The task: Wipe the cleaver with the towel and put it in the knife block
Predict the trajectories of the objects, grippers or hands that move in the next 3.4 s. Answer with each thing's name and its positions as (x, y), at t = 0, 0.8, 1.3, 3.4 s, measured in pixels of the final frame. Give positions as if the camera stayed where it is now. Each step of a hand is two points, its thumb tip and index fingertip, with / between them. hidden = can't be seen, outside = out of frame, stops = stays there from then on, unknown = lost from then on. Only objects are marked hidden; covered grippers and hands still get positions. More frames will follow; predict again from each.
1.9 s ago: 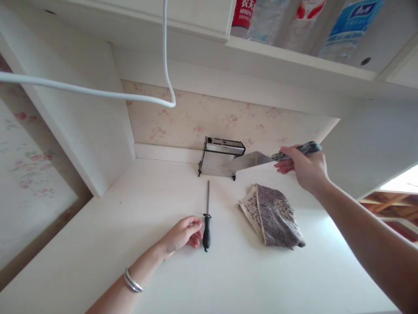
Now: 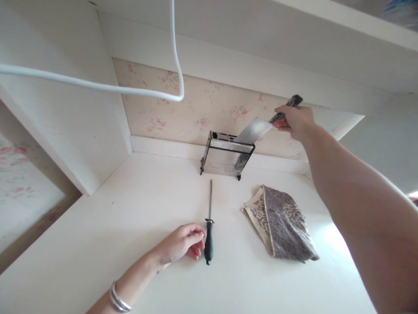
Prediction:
steel cleaver with dark handle: (265, 126) (250, 146) (248, 141) (248, 141)
black-handled sharpening steel: (210, 222) (210, 222) (210, 221) (238, 95)
left hand: (204, 234)/(206, 240) (207, 235)/(207, 244) (203, 246)/(217, 243) (250, 80)/(244, 75)
right hand: (275, 110)/(279, 116) (244, 136)/(248, 138) (255, 167)/(253, 165) (251, 215)/(246, 216)

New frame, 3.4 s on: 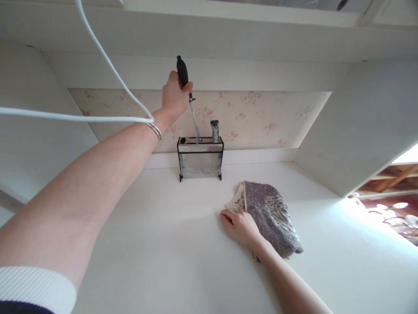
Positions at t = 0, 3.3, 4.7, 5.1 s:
black-handled sharpening steel: (191, 99) (252, 141) stops
metal knife block with black frame: (201, 159) (248, 157) (232, 164) (232, 164)
left hand: (190, 84)/(185, 81) (231, 158)/(231, 156) (166, 244)/(168, 248) (165, 246)/(166, 249)
right hand: (224, 215)/(222, 216) (271, 149)/(275, 145) (155, 238)/(158, 251) (155, 239)/(158, 252)

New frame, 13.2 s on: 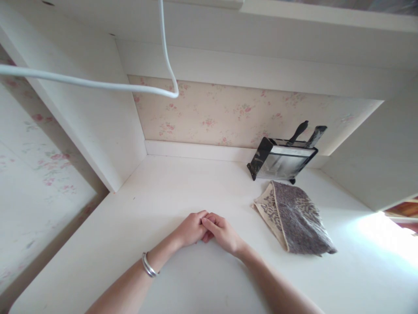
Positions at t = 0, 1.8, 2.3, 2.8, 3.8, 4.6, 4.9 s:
black-handled sharpening steel: (291, 141) (291, 141) (291, 141) (291, 141) (229, 133) (239, 83) (250, 83)
metal knife block with black frame: (283, 160) (281, 160) (256, 148) (222, 154) (219, 157) stops
left hand: (208, 225)/(210, 228) (278, 159)/(272, 149) unknown
right hand: (204, 218)/(204, 229) (307, 151)/(303, 152) (276, 149)/(277, 140) unknown

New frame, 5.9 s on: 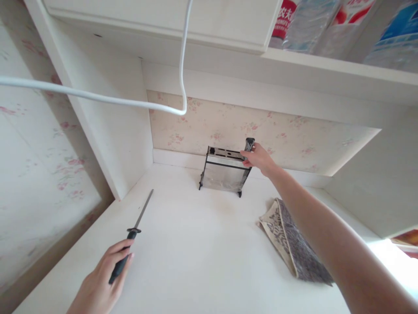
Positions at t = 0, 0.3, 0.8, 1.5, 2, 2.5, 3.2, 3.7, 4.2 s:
steel cleaver with dark handle: (247, 155) (248, 150) (256, 134) (179, 209) (166, 226) stops
metal knife block with black frame: (225, 171) (225, 171) (225, 171) (225, 171) (225, 171) (225, 171) (226, 171) (199, 162) (180, 159)
left hand: (130, 262)/(132, 252) (128, 266)/(133, 247) (128, 260)/(132, 238) (126, 256)/(130, 241) (126, 257)/(131, 243) (127, 252)/(129, 242) (207, 162)/(209, 160) (180, 157)/(182, 152) (162, 155)/(163, 150)
right hand: (240, 152)/(247, 145) (240, 144)/(244, 143) (265, 111)/(268, 106) (184, 233)/(170, 232) (165, 256)/(152, 256) (173, 256)/(157, 261) unknown

